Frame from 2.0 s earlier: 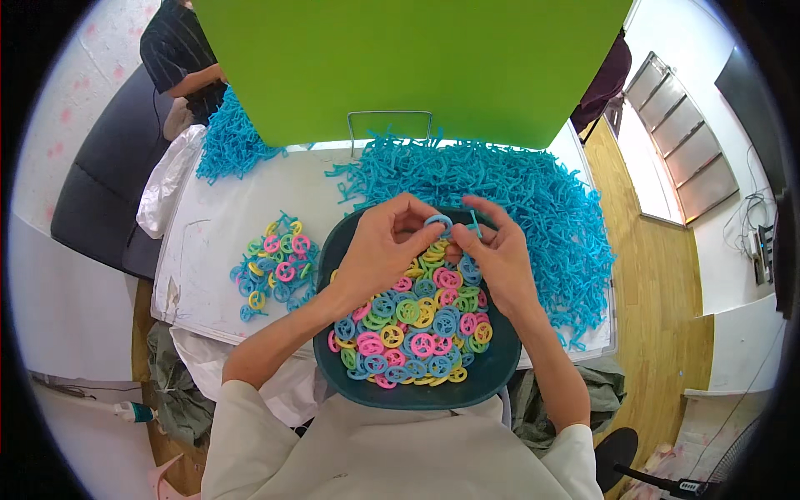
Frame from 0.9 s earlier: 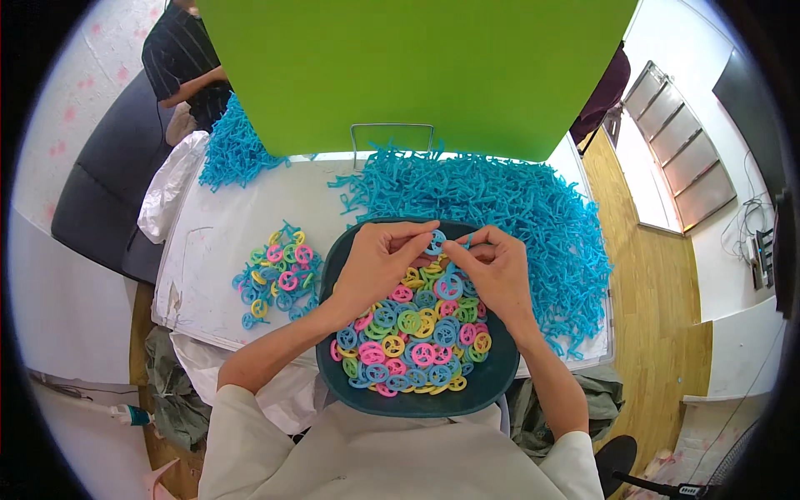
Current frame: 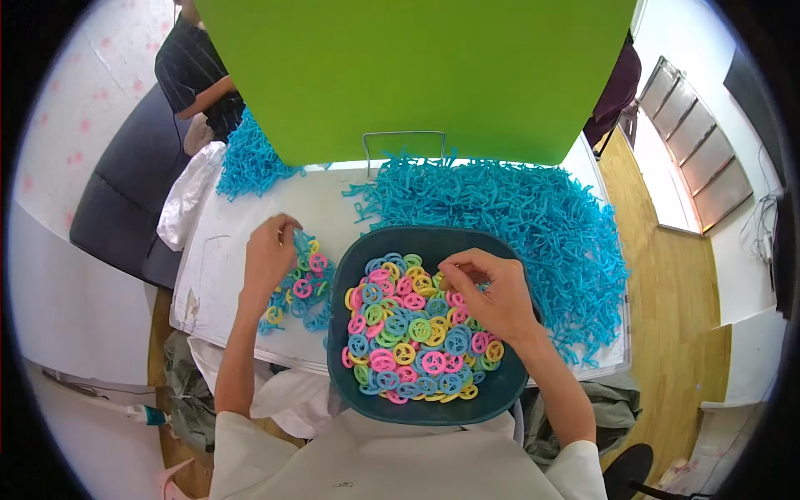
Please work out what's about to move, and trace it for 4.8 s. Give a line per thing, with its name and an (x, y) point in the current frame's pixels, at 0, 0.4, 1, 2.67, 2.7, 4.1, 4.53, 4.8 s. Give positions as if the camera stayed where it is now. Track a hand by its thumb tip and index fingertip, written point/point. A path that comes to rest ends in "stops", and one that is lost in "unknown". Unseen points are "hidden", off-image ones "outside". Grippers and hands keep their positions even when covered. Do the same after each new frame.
teal toy bike frame: hidden hidden (344, 197) (493, 247) (495, 247) (477, 255) (477, 249) (485, 248)
left hand: (287, 229)/(295, 229) (356, 223)/(356, 214) (348, 207)/(347, 194) (445, 249)/(453, 232) (444, 246)/(453, 230) (444, 254)/(440, 251) (449, 238)/(445, 238) (451, 243)/(462, 233)
right hand: (450, 272)/(448, 267) (447, 275)/(445, 270) (453, 274)/(452, 261) (478, 245)/(479, 234) (478, 245)/(479, 234) (461, 263)/(463, 243) (468, 251)/(468, 241) (474, 249)/(476, 243)

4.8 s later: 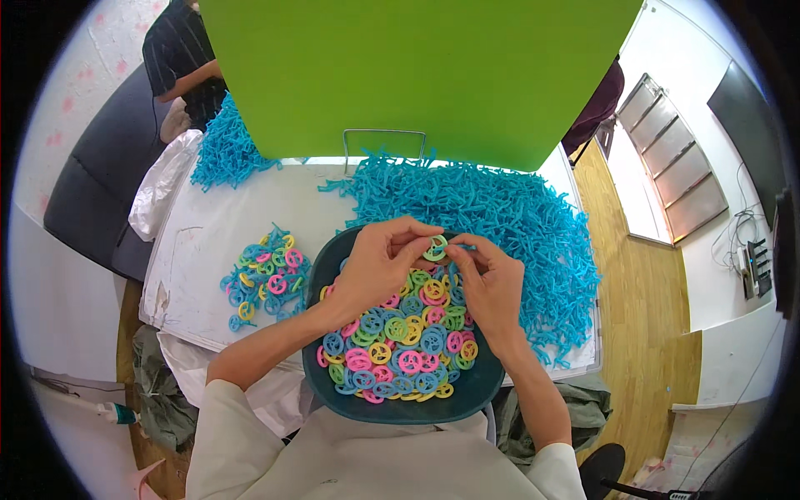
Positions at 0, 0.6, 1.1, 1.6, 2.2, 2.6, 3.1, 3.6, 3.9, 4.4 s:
teal toy bike frame: (462, 249) (457, 248) (442, 240) (454, 242) (441, 261) (446, 255) (438, 261) (454, 248) (456, 251) (458, 244)
green plastic wheel: (435, 247) (433, 245) (439, 259) hidden hidden hidden hidden (451, 276) (452, 277) (460, 268)
green plastic wheel: hidden hidden hidden (415, 228) (412, 247) (415, 242) (411, 248) (427, 245) (433, 244) (435, 236)
left hand: (430, 243)/(441, 234) (430, 237)/(439, 231) (421, 281)/(428, 271) (410, 222)/(421, 222) (412, 239)/(415, 241) (411, 235)/(413, 237) (410, 241)/(411, 240) (416, 238)/(432, 230) (419, 236)/(434, 230) (423, 237)/(433, 230)
right hand: (452, 250)/(454, 244) (449, 250)/(452, 239) (455, 250)/(458, 230) (456, 251)/(458, 243) (445, 263)/(444, 253) (444, 261)/(445, 254) (441, 265)/(440, 258) (449, 251)/(443, 250) (454, 246)/(441, 252) (456, 239)/(447, 246)

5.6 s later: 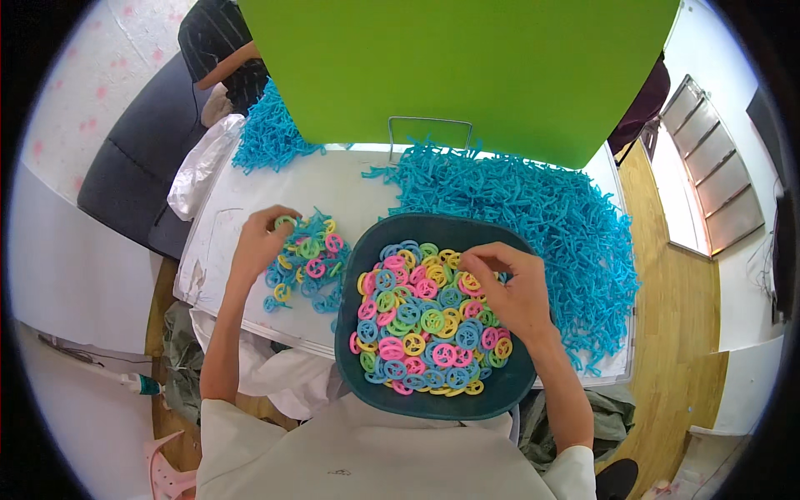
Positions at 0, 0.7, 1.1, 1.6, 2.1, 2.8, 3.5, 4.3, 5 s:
teal toy bike frame: hidden (381, 160) (505, 225) (496, 234) (485, 245) (491, 243) (496, 241) (477, 244) (497, 233)
yellow plastic wheel: hidden hidden hidden (456, 221) (456, 231) (465, 233) (475, 228) (467, 247) (522, 252)
left hand: (292, 224)/(296, 218) (385, 169)/(380, 159) (450, 243)/(459, 223) (455, 223)/(459, 215) (464, 235)/(469, 233) (460, 226)/(470, 221) (463, 227)/(470, 221) (467, 227)/(481, 230) (464, 236)/(462, 231)
right hand: (471, 261)/(469, 254) (481, 249)/(479, 239) (500, 237)/(502, 225) (500, 242)/(502, 234) (491, 249)/(489, 241) (481, 252)/(485, 246) (492, 236)/(483, 238) (472, 268)/(474, 221) (496, 241)/(497, 227)

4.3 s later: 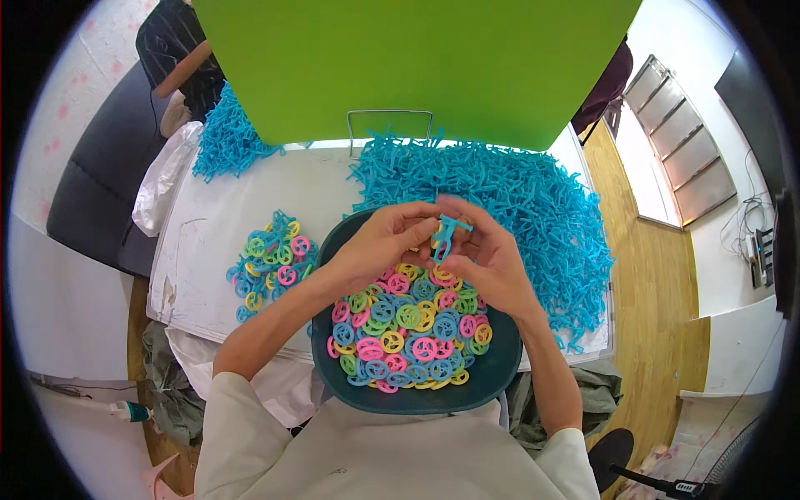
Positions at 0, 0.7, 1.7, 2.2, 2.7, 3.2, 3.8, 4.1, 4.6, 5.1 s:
teal toy bike frame: (446, 234) (466, 221) (468, 226) (451, 226) (463, 234) (463, 236) (421, 226) (283, 223) hidden hidden
yellow plastic wheel: (436, 237) (492, 238) (467, 262) (455, 259) (460, 265) (458, 266) (410, 256) (272, 242) hidden hidden
yellow plastic wheel: hidden (432, 223) (435, 226) (428, 218) (440, 222) (441, 223) (402, 207) (284, 207) hidden hidden
left hand: (434, 218)/(449, 219) (432, 227)/(430, 222) (438, 226)/(433, 222) (433, 218)/(431, 214) (432, 215)/(442, 209) (435, 216)/(443, 210) (402, 197)/(410, 195) (283, 197)/(289, 196) (370, 181)/(363, 170) (418, 192)/(420, 178)
right hand: (444, 259)/(441, 211) (465, 229)/(465, 215) (451, 233)/(456, 205) (447, 235)/(449, 215) (458, 226)/(456, 222) (458, 223)/(454, 225) (440, 245)/(436, 217) (446, 241)/(442, 221) (442, 239)/(436, 225) (449, 239)/(453, 201)

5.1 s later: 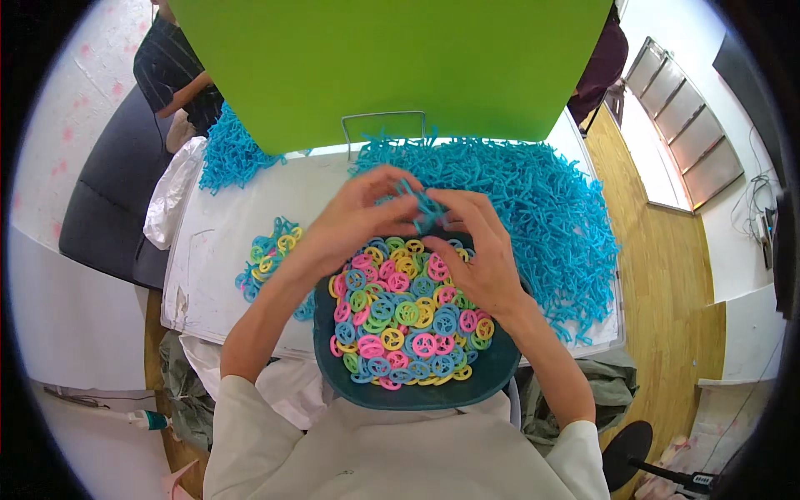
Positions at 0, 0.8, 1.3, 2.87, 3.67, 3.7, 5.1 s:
teal toy bike frame: (426, 210) (461, 219) (457, 221) (461, 216) stops
pink plastic wheel: hidden (422, 218) (427, 219) (433, 216) (432, 215) (433, 215) (483, 234)
left hand: (408, 190)/(411, 177) (428, 218)/(437, 205) (429, 218)/(439, 207) (420, 210)/(425, 208) (427, 213)/(426, 205) stops
right hand: (443, 235)/(442, 197) (458, 227)/(459, 214) (452, 231)/(452, 218) (452, 220)/(452, 215) (454, 221)/(457, 215) stops

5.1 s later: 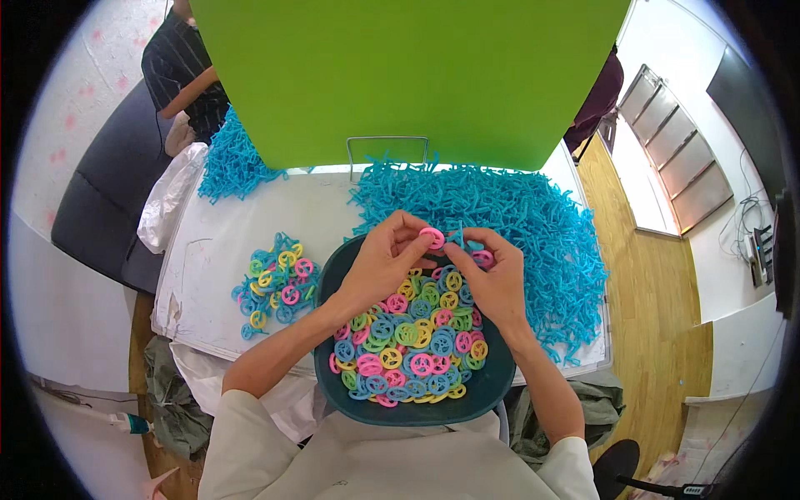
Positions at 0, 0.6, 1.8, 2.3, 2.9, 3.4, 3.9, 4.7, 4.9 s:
teal toy bike frame: (461, 240) (462, 241) (451, 257) (445, 246) hidden hidden hidden hidden hidden
pink plastic wheel: (481, 259) hidden (445, 281) (436, 274) hidden hidden hidden hidden hidden
teal toy bike frame: hidden hidden hidden hidden hidden (362, 179) (452, 248) (469, 246) (465, 251)
left hand: (431, 237)/(430, 233) (436, 243)/(431, 234) (430, 235)/(433, 227) (419, 227)/(425, 219) (299, 235)/(298, 221) (370, 182)/(367, 178) (433, 256)/(433, 256) (429, 233)/(429, 232) (432, 237)/(432, 236)
right hand: (453, 249)/(456, 235) (450, 248)/(454, 223) (450, 245)/(451, 242) (444, 253)/(446, 233) (433, 268)/(429, 260) (453, 252)/(456, 232) (449, 258)/(448, 242) (458, 251)/(461, 239) (452, 257)/(457, 246)

